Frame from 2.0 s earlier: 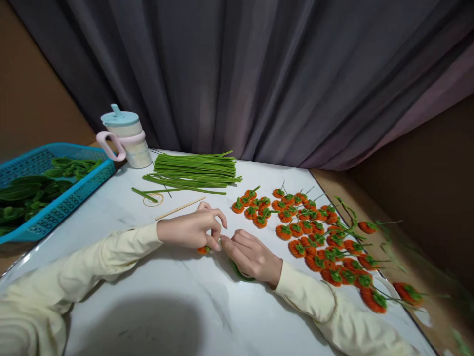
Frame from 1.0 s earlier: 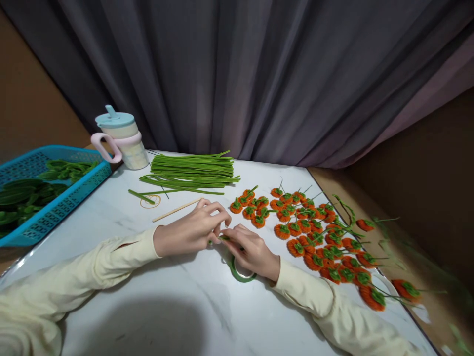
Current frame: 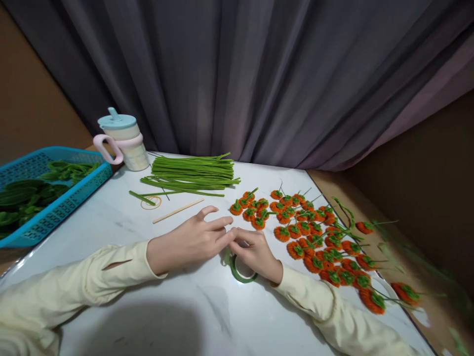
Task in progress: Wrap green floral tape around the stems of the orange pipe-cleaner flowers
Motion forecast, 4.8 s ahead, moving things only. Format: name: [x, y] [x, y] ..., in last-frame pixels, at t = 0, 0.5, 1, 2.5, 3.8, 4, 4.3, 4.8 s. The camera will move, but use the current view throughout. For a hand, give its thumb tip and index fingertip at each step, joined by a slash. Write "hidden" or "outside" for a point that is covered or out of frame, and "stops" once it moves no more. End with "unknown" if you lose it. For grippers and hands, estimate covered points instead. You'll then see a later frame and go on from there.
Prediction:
left hand: [224, 237]/[233, 235] [211, 230]/[223, 234] [216, 239]/[220, 232] [218, 237]/[221, 236] [210, 236]/[223, 239] [207, 236]/[226, 238] [206, 240]/[231, 233] [220, 243]/[235, 225]
right hand: [228, 239]/[226, 247] [226, 241]/[222, 243] [229, 246]/[220, 245] [221, 242]/[216, 243] [222, 246]/[216, 244] stops

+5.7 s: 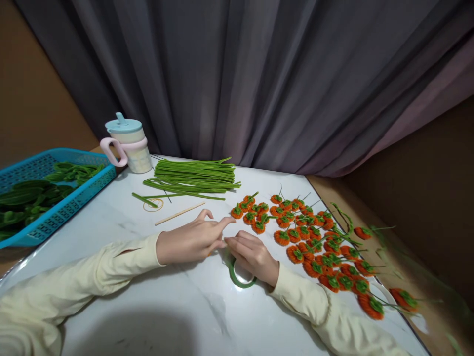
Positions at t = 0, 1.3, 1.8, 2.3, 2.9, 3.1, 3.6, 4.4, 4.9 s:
left hand: [222, 242]/[238, 225] [209, 241]/[237, 229] [218, 241]/[235, 239] [224, 232]/[221, 239] [210, 243]/[209, 252] [215, 241]/[212, 251] [213, 242]/[208, 255] [217, 242]/[209, 255] [219, 244]/[208, 256]
right hand: [230, 247]/[223, 246] [226, 251]/[222, 251] [231, 250]/[223, 253] [231, 248]/[227, 256] [223, 259]/[224, 265] [224, 258]/[225, 264] [223, 259]/[224, 266] [226, 256]/[225, 262] [223, 258]/[224, 262]

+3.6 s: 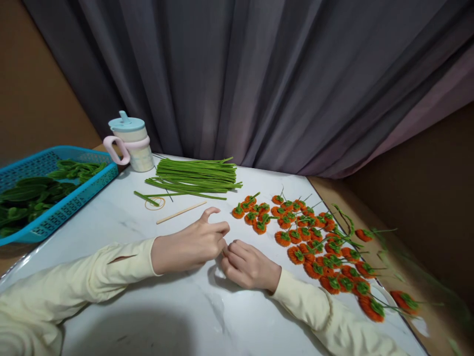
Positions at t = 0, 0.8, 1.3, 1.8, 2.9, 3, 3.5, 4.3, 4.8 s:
left hand: [214, 242]/[209, 255] [218, 242]/[210, 255] [219, 243]/[208, 255] [216, 244]/[207, 257] [231, 237]/[221, 247] [231, 237]/[223, 248] [229, 238]/[222, 249] [227, 255]/[221, 265] [229, 272]/[219, 280]
right hand: [224, 259]/[224, 266] [226, 256]/[225, 262] [224, 258]/[224, 262] [223, 261]/[221, 264] [230, 244]/[231, 232] [230, 243]/[231, 233] [229, 244]/[229, 242] [229, 260]/[228, 266] [238, 288]/[238, 293]

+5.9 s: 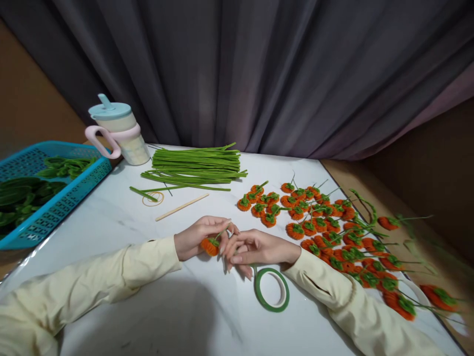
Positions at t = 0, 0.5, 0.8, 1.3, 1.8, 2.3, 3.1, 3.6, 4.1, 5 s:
orange pipe-cleaner flower: [210, 245] [214, 244] [214, 241] [231, 239] [324, 229] [396, 221] [382, 226] stops
green floral tape roll: [272, 289] [272, 289] [272, 289] [272, 289] [272, 289] [272, 289] [272, 289] [272, 289] [279, 307] outside
left hand: [232, 220]/[233, 239] [231, 228]/[226, 235] [233, 232]/[227, 236] [275, 241]/[262, 235] outside outside [442, 225]/[421, 219] [337, 262]/[296, 263] [267, 289]/[252, 269] [240, 302]/[243, 284]
right hand: [236, 261]/[226, 260] [240, 320]/[229, 281] outside outside/[292, 352] outside/[287, 342] outside/[273, 320] outside/[284, 337] outside/[288, 346] outside outside

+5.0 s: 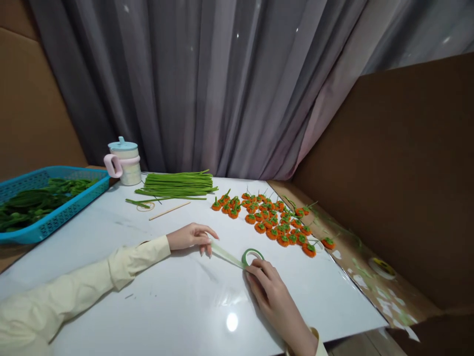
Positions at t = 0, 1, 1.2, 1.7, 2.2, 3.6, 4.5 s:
green floral tape roll: [253, 260] [257, 251] stops
orange pipe-cleaner flower: [216, 206] [216, 206] [216, 206] [216, 206] [203, 228] [205, 237] [205, 238]
left hand: [215, 241]/[217, 242] [210, 233]/[218, 224] [210, 230]/[215, 220] [220, 212]/[218, 198] [207, 226]/[206, 223] [199, 238]/[206, 231] [198, 241]/[207, 231]
right hand: [253, 275]/[243, 273] [204, 238]/[215, 231] [207, 235]/[215, 233] [212, 231]/[214, 232] [213, 231]/[212, 233] [215, 228]/[215, 233] [209, 233]/[210, 237]

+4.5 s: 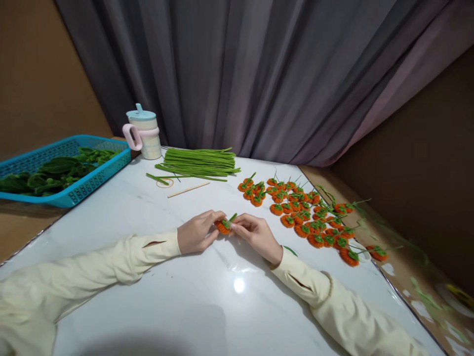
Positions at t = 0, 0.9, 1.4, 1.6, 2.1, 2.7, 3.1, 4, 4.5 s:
left hand: [217, 229]/[227, 220] [219, 230]/[231, 225] [221, 232]/[231, 227] [221, 233]/[231, 228] [219, 232]/[230, 227] [219, 233]/[230, 230] [219, 233]/[231, 230] [219, 234]/[229, 231] [219, 233]/[232, 227]
right hand: [230, 224]/[230, 227] [231, 224]/[234, 227] [232, 224]/[234, 226] [231, 226]/[233, 226] [232, 226]/[234, 226] [233, 227]/[234, 214] [233, 228]/[235, 219] [232, 227]/[234, 225] [231, 227]/[234, 225]

